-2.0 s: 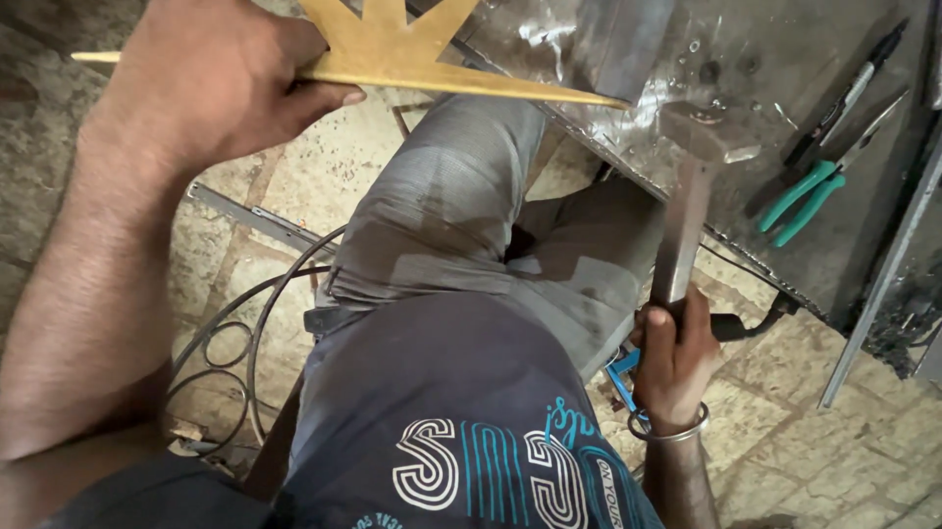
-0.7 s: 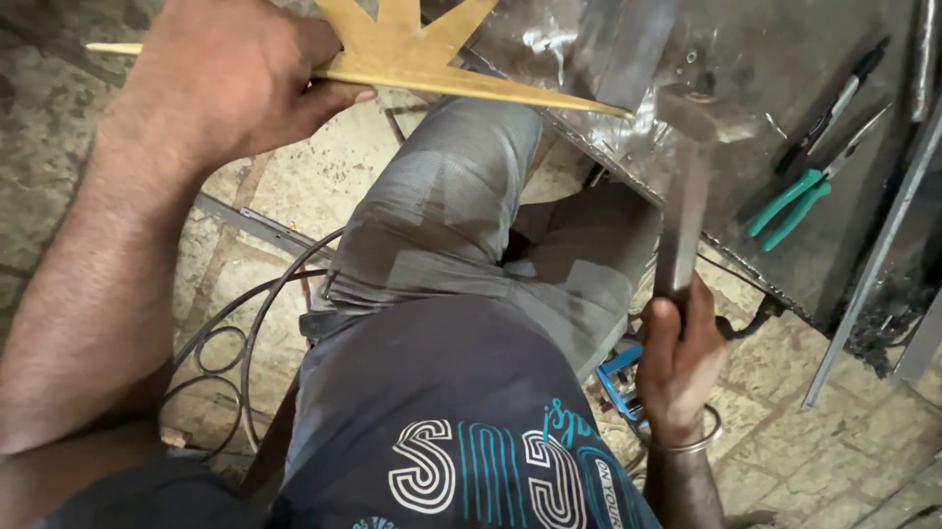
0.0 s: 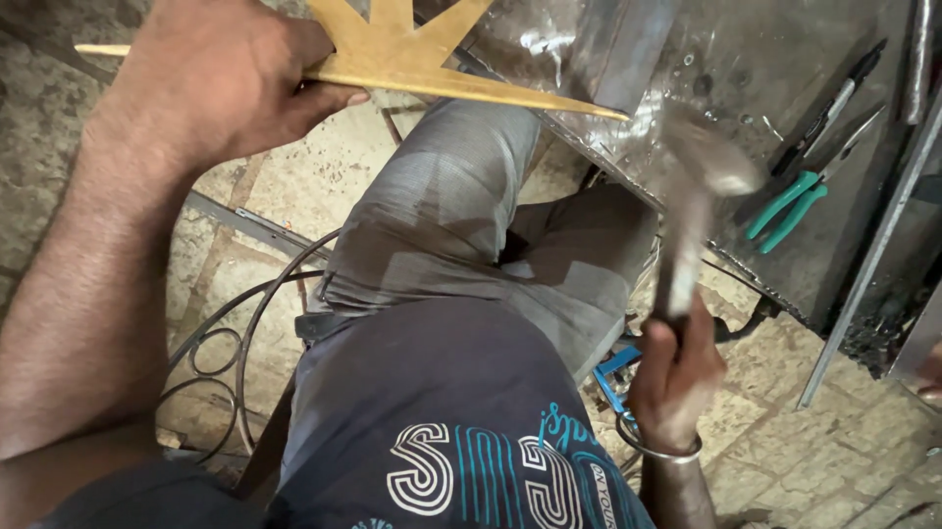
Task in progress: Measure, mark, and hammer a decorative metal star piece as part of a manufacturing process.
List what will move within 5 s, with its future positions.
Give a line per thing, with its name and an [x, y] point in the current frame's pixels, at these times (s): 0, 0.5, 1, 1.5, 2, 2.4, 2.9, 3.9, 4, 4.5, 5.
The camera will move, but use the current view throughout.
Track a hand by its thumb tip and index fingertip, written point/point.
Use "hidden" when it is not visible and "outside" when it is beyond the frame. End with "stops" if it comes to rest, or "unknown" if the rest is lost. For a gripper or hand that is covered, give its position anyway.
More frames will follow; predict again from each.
gold metal star piece: [389, 59] [392, 57] [388, 53] [382, 41] [412, 23] outside outside outside outside outside [401, 51]
hammer with metal handle: [681, 242] [679, 229] [679, 246] [726, 185] [722, 159] stops
left hand: [353, 102]/[307, 69] [358, 105]/[311, 65] [355, 100]/[307, 59] [351, 89]/[301, 52] [379, 42]/outside outside outside outside outside outside [377, 88]/[339, 43]
right hand: [673, 314]/[678, 281] [667, 300]/[683, 268] [662, 311]/[668, 280] [707, 233]/[748, 208] [631, 223]/[650, 188] [645, 190]/[698, 170] [654, 161]/[714, 139] [637, 161]/[722, 129] [635, 159]/[722, 132] [641, 170]/[722, 146] [649, 142]/[679, 107]

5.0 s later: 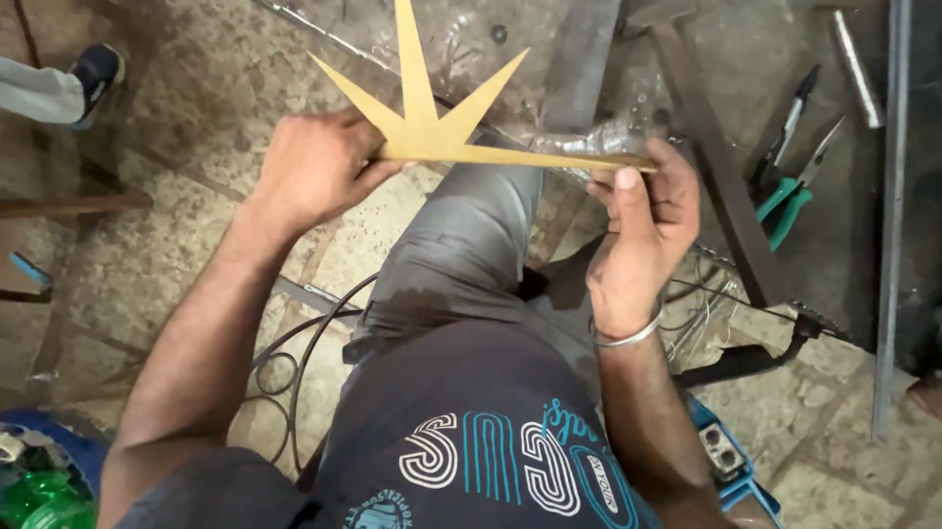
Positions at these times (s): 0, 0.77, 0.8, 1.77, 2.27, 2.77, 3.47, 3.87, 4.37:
gold metal star piece: [424, 140] [406, 150] [411, 147] [504, 168] [439, 108] [441, 109] [434, 125] [432, 125] [425, 125]
left hand: [412, 168]/[383, 142] [389, 185]/[346, 177] [389, 184]/[347, 176] [509, 150]/[492, 135] [419, 137]/[383, 119] [416, 133]/[379, 115] [400, 149]/[366, 137] [405, 151]/[359, 136] [402, 151]/[355, 135]
right hand: [628, 172]/[650, 141] [583, 178]/[596, 175] [584, 176]/[597, 174] unknown

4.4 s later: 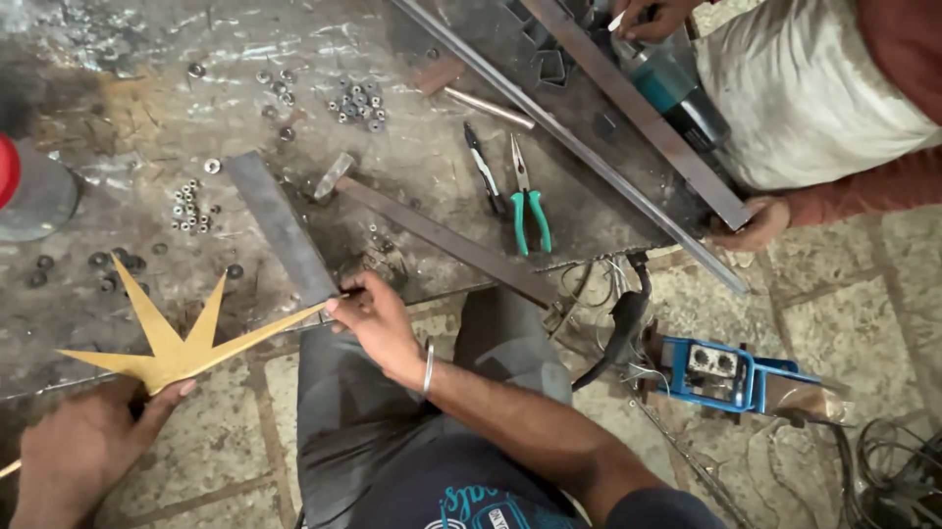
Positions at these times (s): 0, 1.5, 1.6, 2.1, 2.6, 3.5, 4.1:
gold metal star piece: [180, 363] [174, 358] [176, 356] [178, 358] [180, 366] [148, 378] [148, 385]
hammer with metal handle: [437, 237] [437, 237] [437, 237] [437, 237] [425, 229] [493, 269] [440, 292]
left hand: [184, 391]/[136, 410] [180, 387]/[130, 406] [182, 387]/[132, 405] [186, 384]/[135, 411] [189, 391]/[142, 411] [168, 409]/[113, 426] [167, 415]/[115, 432]
right hand: [331, 303]/[340, 291] [327, 300]/[338, 286] [329, 300]/[337, 287] [381, 287]/[402, 254] [416, 244]/[438, 210] [478, 315]/[485, 295] [456, 328]/[457, 295]

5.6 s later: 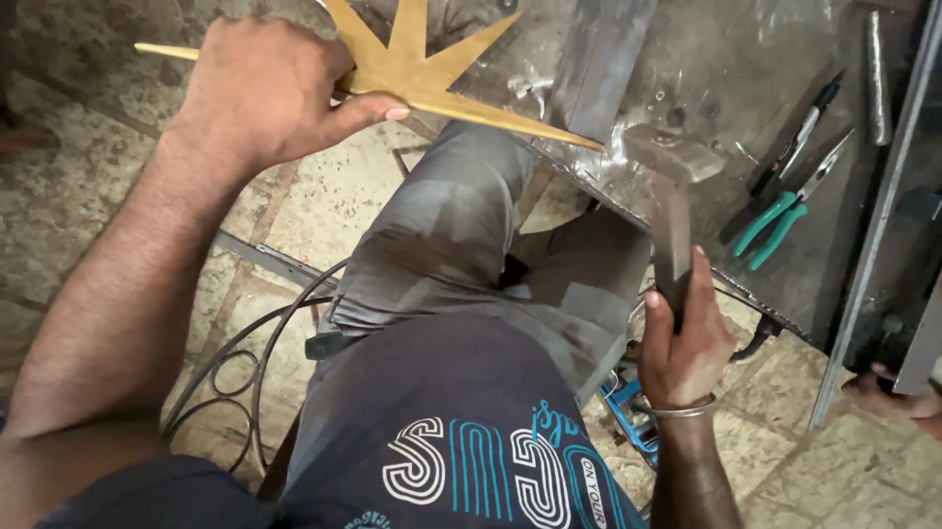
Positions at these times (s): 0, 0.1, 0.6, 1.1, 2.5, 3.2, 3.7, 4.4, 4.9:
gold metal star piece: [400, 78] [396, 77] [403, 72] [399, 70] [401, 55] outside outside outside outside
hammer with metal handle: [673, 242] [671, 242] [662, 242] [659, 237] [712, 196] [726, 131] stops
left hand: [392, 116]/[326, 84] [388, 118]/[325, 86] [392, 115]/[319, 86] [388, 117]/[317, 83] [392, 103]/[317, 71] outside outside outside outside
right hand: [658, 288]/[703, 247] [656, 287]/[704, 246] [648, 283]/[692, 241] [651, 278]/[692, 242] [691, 247]/[742, 215] [636, 262]/[677, 236] [676, 217]/[744, 194] [698, 218]/[763, 188] [660, 187]/[730, 184]

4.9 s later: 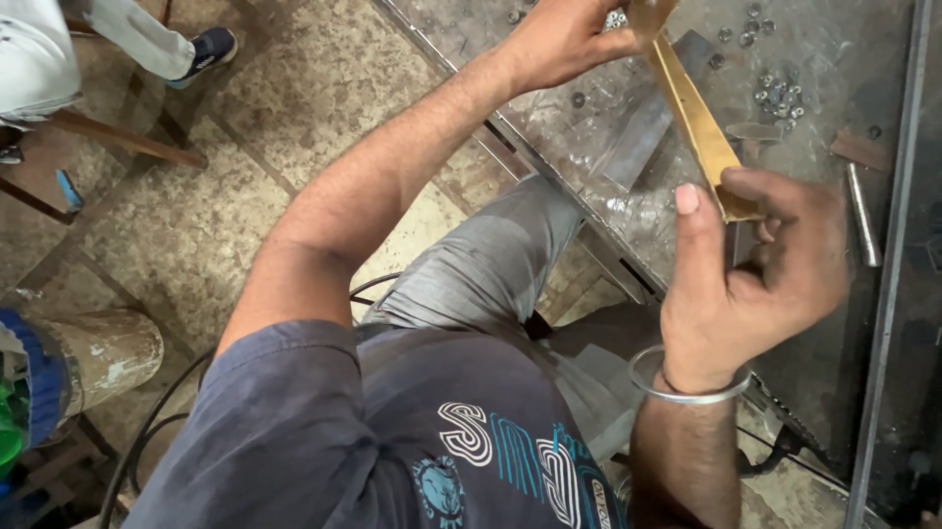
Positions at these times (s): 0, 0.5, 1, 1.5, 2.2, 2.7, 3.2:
gold metal star piece: [651, 32] [651, 33] [541, 105] [499, 144] [501, 129] stops
left hand: [648, 45]/[648, 5] [644, 48]/[645, 10] [528, 133]/[514, 99] [475, 169]/[446, 144] [475, 156]/[461, 126] [475, 156]/[454, 126] [472, 158]/[452, 127]
right hand: [695, 192]/[740, 191] [691, 196]/[726, 195] [702, 225]/[723, 220] [643, 206]/[653, 202] [636, 200]/[646, 194] [636, 195]/[655, 187] [779, 259]/[811, 259]

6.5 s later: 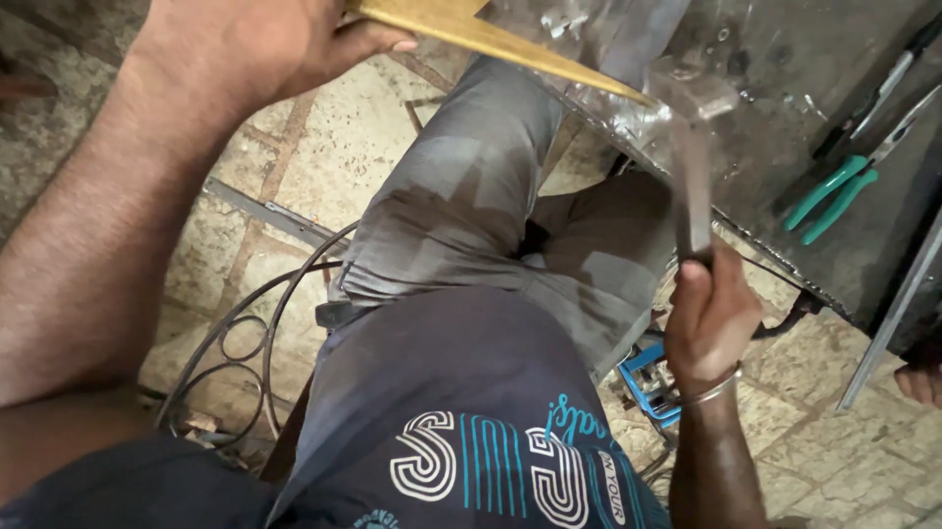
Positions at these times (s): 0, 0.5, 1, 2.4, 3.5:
gold metal star piece: [424, 12] [425, 17] [421, 17] outside outside
hammer with metal handle: [692, 206] [684, 215] [716, 209] [800, 194] [800, 194]
left hand: [402, 55]/[361, 5] [401, 61]/[342, 3] [397, 59]/[346, 3] outside outside
right hand: [707, 265]/[703, 244] [695, 273]/[693, 245] [721, 265]/[709, 250] [697, 148]/[753, 136] [663, 203]/[704, 182]

